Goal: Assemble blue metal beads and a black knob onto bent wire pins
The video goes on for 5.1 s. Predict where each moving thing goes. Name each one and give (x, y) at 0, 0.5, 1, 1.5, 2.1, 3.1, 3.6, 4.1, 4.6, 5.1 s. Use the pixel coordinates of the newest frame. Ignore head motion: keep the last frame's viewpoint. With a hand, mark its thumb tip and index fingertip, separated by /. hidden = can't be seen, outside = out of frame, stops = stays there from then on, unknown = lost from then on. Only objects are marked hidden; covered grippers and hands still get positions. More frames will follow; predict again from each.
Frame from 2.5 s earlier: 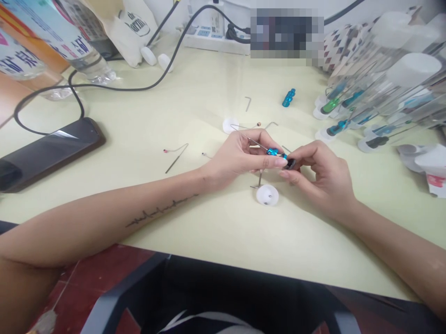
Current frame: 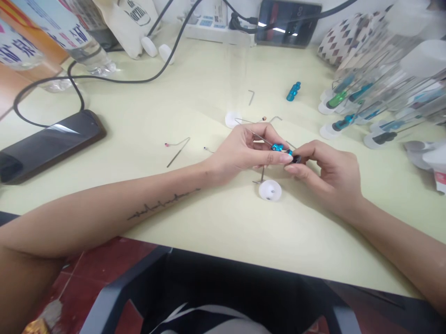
right hand: (286, 168)/(292, 168) (292, 165)/(292, 171) (286, 170)/(295, 167) (283, 171)/(296, 162) (283, 172)/(295, 162) (296, 161)/(292, 177) (284, 170)/(294, 168) (282, 175)/(295, 164) (286, 169)/(292, 169) (291, 166)/(293, 175)

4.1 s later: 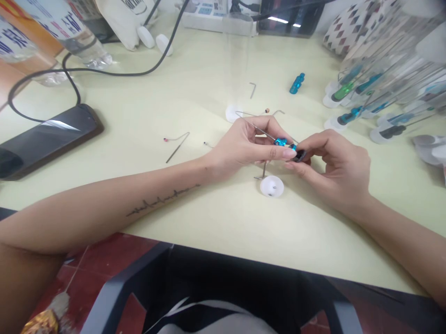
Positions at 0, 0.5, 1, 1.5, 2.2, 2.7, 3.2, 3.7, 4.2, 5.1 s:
right hand: (284, 170)/(298, 159) (289, 164)/(295, 164) (294, 161)/(295, 170) (285, 167)/(298, 158) (286, 168)/(298, 159) (304, 155)/(294, 176) (293, 164)/(295, 160) (294, 160)/(294, 168) (302, 157)/(296, 170) (284, 170)/(299, 157)

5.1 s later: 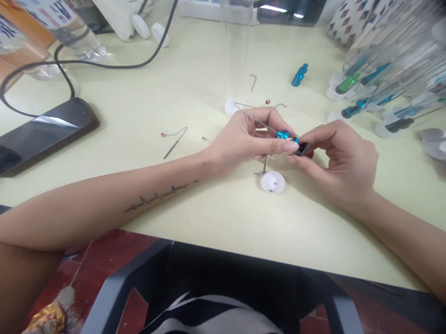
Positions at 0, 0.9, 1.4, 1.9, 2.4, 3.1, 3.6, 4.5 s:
right hand: (285, 165)/(301, 151) (291, 160)/(299, 158) (287, 163)/(302, 153) (286, 162)/(300, 152) (285, 164)/(297, 152) (287, 163)/(297, 152) (296, 157)/(296, 164) (290, 157)/(296, 143)

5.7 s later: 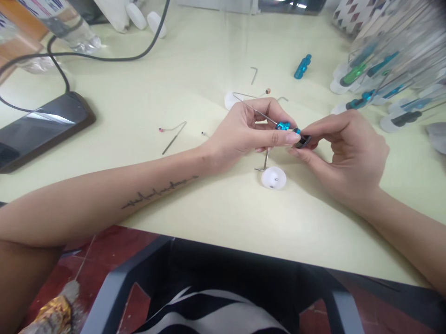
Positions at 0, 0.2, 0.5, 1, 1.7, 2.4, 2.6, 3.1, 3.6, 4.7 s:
right hand: (291, 155)/(303, 138) (298, 150)/(301, 149) (289, 157)/(301, 139) (289, 157)/(302, 142) (290, 158)/(303, 144) (298, 150)/(301, 154) (289, 159)/(303, 142) (297, 150)/(301, 150) (309, 142)/(300, 158) (308, 142)/(298, 157)

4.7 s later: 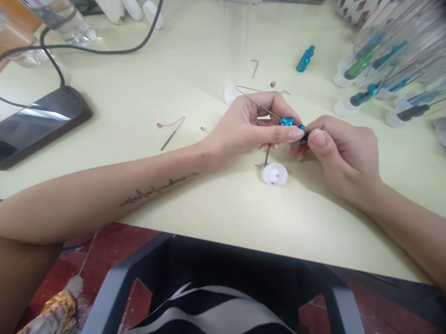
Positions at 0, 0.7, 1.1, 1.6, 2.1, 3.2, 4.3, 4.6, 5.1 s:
right hand: (311, 136)/(300, 152) (295, 148)/(304, 132) (295, 145)/(299, 137) (307, 138)/(299, 151) (307, 139)/(301, 148) (296, 147)/(304, 144) (308, 140)/(301, 155) (289, 154)/(305, 137) (290, 154)/(305, 141)

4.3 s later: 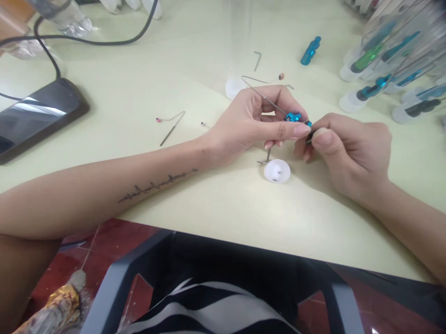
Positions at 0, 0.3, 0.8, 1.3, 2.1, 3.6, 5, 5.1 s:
left hand: (317, 132)/(300, 127) (314, 130)/(299, 123) (313, 130)/(302, 124) (313, 130)/(301, 123) (306, 127)/(299, 123) (312, 131)/(301, 126) (309, 126)/(299, 122) (309, 127)/(300, 122)
right hand: (313, 135)/(305, 151) (293, 150)/(309, 133) (293, 150)/(309, 137) (296, 146)/(305, 136) (299, 144)/(308, 135) (320, 131)/(306, 155) (353, 127)/(309, 125) (344, 127)/(304, 137)

